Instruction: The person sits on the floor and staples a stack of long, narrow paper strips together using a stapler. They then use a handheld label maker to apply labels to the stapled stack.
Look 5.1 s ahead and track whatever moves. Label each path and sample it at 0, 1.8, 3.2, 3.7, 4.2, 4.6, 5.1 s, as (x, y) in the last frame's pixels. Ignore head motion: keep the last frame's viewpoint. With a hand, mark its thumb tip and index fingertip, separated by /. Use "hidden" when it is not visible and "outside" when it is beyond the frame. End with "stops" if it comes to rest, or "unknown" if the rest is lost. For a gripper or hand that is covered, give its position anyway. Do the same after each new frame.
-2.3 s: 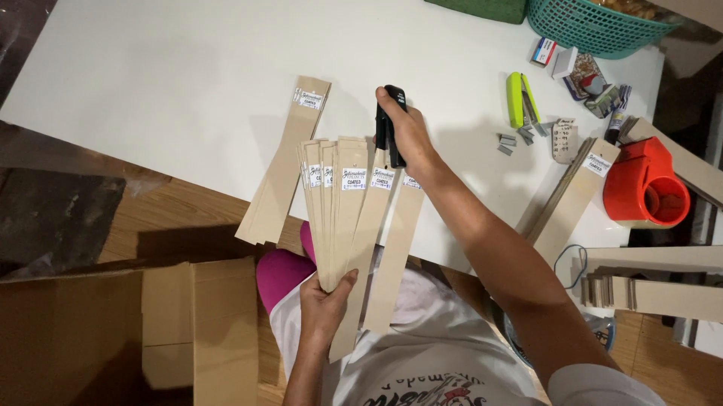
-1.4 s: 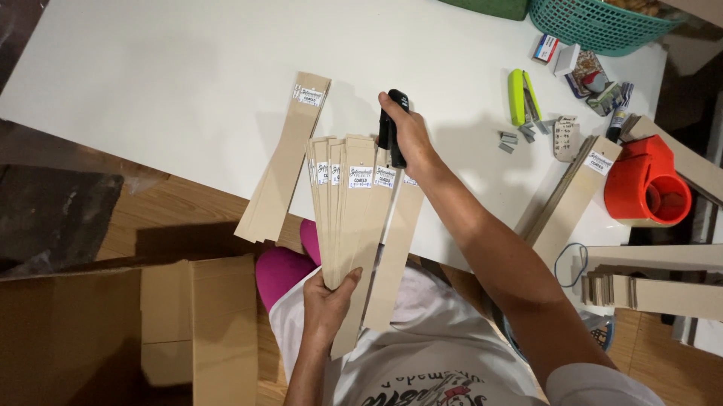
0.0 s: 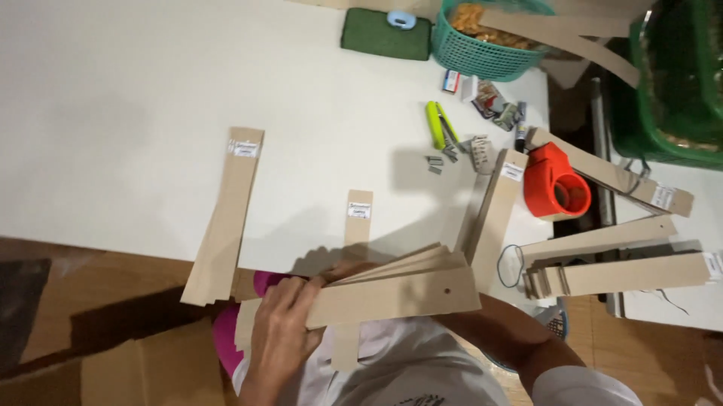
black stapler: hidden hidden hidden hidden (230, 283) (251, 248) (240, 281)
fanned bunch of labeled cardboard strips: (367, 298) hidden hidden hidden (126, 303) (82, 267) (72, 325)
right hand: (340, 283)/(310, 250) (464, 29)/(468, 32) (456, 45)/(472, 28) (462, 43)/(466, 33) (402, 112)/(395, 113) (336, 221)/(336, 212) (305, 247)/(315, 241)

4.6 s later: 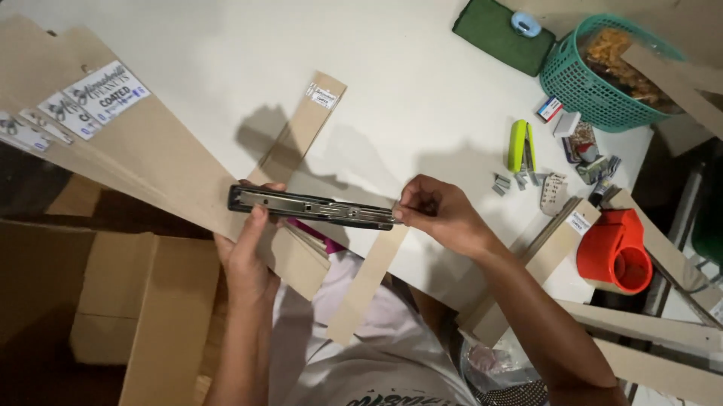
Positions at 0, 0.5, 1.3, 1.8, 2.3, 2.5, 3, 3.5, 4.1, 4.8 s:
black stapler: (311, 208) (288, 235) (271, 235) (276, 240) (380, 223) (431, 190) (454, 143) (430, 143) (428, 144) (437, 139)
fanned bunch of labeled cardboard strips: (158, 164) (128, 215) (86, 240) (98, 213) (338, 183) (362, 228) (350, 230) (346, 223) (347, 226) (336, 227)
single labeled cardboard strip: hidden hidden hidden hidden hidden hidden (371, 260) (367, 257) (370, 258) (394, 264)
left hand: (261, 209)/(246, 183) (236, 244)/(220, 225) (210, 250)/(198, 234) (212, 239)/(207, 216) (351, 280)/(339, 238) (343, 284)/(343, 265) (360, 282)/(354, 266) (360, 280)/(352, 265) (362, 281)/(356, 265) (348, 279)/(344, 267)
right hand: (397, 213)/(400, 204) (361, 227)/(371, 224) (363, 206)/(357, 199) (330, 202)/(331, 200) (376, 189)/(357, 208) (423, 179)/(415, 184) (466, 108)/(448, 124) (433, 105)/(417, 129) (431, 105)/(416, 131) (431, 114)/(431, 128)

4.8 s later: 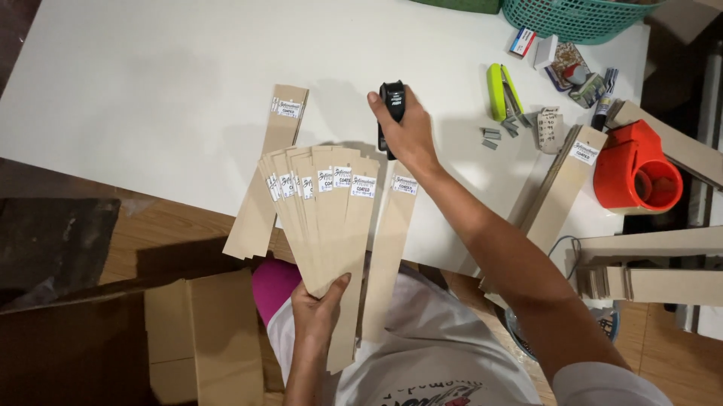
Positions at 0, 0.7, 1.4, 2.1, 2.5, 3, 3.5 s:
black stapler: (390, 116) (375, 130) (385, 123) (386, 128) (377, 122) (379, 123) (369, 133)
single labeled cardboard strip: (354, 257) (357, 257) (356, 255) (373, 253) (387, 250) stops
right hand: (373, 94)/(382, 107) (364, 92)/(367, 125) (375, 84)/(373, 112) (370, 99)/(379, 116) (366, 86)/(371, 108) (368, 85)/(371, 114) (355, 96)/(358, 126)

